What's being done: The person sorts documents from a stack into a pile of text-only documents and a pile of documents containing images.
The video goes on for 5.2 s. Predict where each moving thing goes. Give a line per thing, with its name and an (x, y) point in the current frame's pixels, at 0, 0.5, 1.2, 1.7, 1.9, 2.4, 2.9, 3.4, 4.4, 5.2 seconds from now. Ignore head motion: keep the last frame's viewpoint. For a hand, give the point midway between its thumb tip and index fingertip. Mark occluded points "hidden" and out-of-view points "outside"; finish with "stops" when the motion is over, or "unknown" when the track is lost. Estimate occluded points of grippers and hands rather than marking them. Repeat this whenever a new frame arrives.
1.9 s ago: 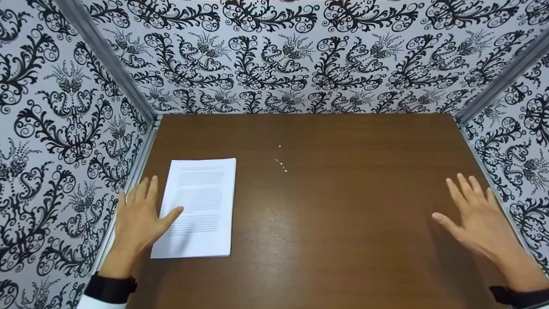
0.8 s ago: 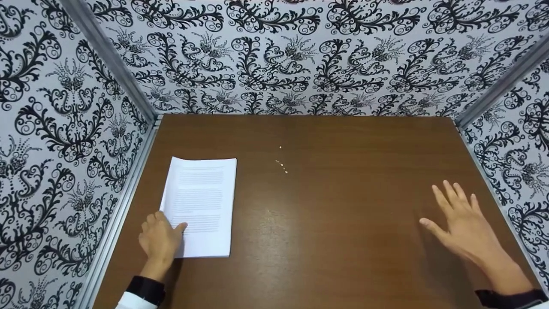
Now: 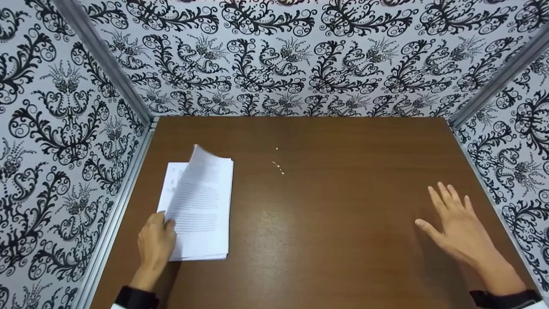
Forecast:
text-only document: (201, 204) (251, 183) (307, 189) (340, 189) (381, 181) (422, 183) (424, 197) (426, 203) (423, 206) (423, 205)
technical drawing document: (172, 182) (172, 182) (172, 182) (172, 182) (172, 182) (172, 182) (172, 182) (172, 182) (172, 182) (200, 200)
left hand: (170, 220) (224, 207) (279, 214) (284, 227) (260, 226) (195, 210) (177, 222) (178, 225) stops
right hand: (425, 206) (388, 204) (340, 212) (384, 218) (420, 213) (462, 210) (466, 217) (467, 220) (466, 218) (447, 233)

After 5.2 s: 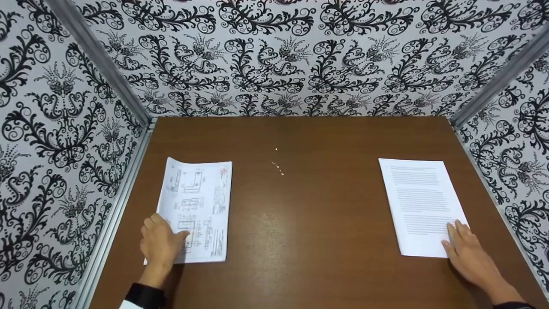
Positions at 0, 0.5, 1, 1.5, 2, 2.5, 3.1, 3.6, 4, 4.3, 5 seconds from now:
technical drawing document: (193, 210) (197, 209) (208, 190) (256, 184) (299, 185) (317, 189) (321, 203) (324, 206) stops
left hand: (174, 231) (164, 229) (178, 219) (226, 209) (269, 211) (288, 214) (292, 227) (292, 231) (292, 230) (286, 233) (200, 221)
right hand: (449, 234) (449, 235) (449, 235) (432, 214) (356, 206) (349, 215) (357, 219) (362, 219) (363, 221) (358, 231) (347, 247)

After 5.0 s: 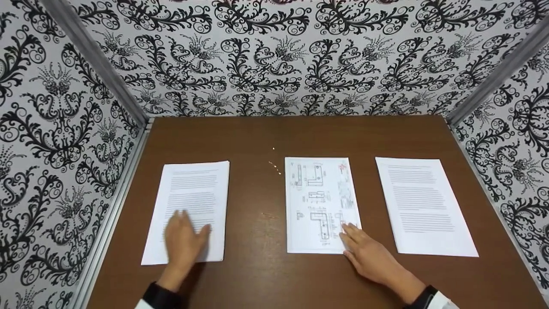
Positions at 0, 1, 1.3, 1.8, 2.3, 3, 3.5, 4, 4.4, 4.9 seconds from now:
text-only document: (189, 211) (189, 211) (190, 211) (194, 209) (188, 198) (257, 189) (302, 191) (347, 184) (401, 175) (426, 183)
left hand: (197, 220) (172, 231) (169, 230) (161, 236) (155, 229) (227, 221) (270, 228) (268, 227) (202, 207) (170, 217)
right hand: (344, 246) (344, 246) (344, 246) (344, 246) (344, 245) (336, 229) (332, 220) (384, 219) (441, 212) (466, 215)

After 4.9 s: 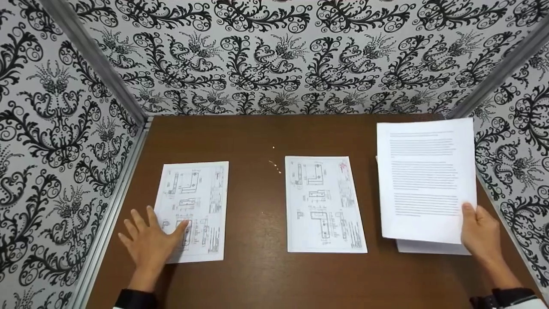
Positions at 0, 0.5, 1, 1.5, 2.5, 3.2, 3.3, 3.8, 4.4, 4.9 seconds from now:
text-only document: (426, 182) (427, 198) (425, 201) stops
technical drawing document: (189, 210) (189, 210) (189, 210) (189, 210) (188, 211) (186, 189) (183, 182) (248, 173) (306, 176) (322, 196)
left hand: (169, 217) (170, 225) (169, 233) (171, 235) (158, 236) (162, 221) (165, 217) (224, 207) (276, 205) (293, 222)
right hand: (467, 214) (474, 217) (470, 220) (469, 222) (452, 231) (447, 233) (446, 232) (404, 206) (342, 213) (361, 223)

